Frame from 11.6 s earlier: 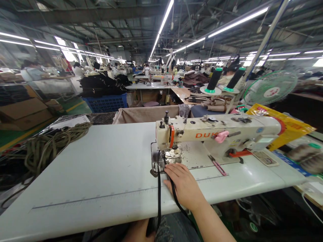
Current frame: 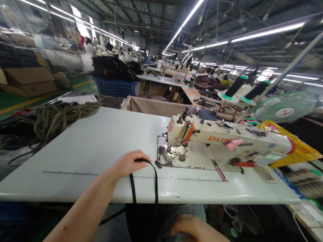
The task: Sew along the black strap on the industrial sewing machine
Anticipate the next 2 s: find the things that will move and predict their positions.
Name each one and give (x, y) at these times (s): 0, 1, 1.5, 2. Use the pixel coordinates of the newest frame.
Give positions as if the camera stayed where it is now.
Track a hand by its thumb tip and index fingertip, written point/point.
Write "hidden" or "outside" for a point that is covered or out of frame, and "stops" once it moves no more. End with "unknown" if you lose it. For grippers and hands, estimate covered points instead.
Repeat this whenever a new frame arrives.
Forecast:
long black strap: (149, 163) (157, 170) stops
left hand: (148, 163)/(151, 162) (148, 160)/(148, 162) (146, 155)/(144, 158) (146, 154)/(143, 157)
right hand: (180, 233)/(170, 232) (168, 180)/(170, 186) (173, 184)/(176, 188) (173, 183)/(176, 188)

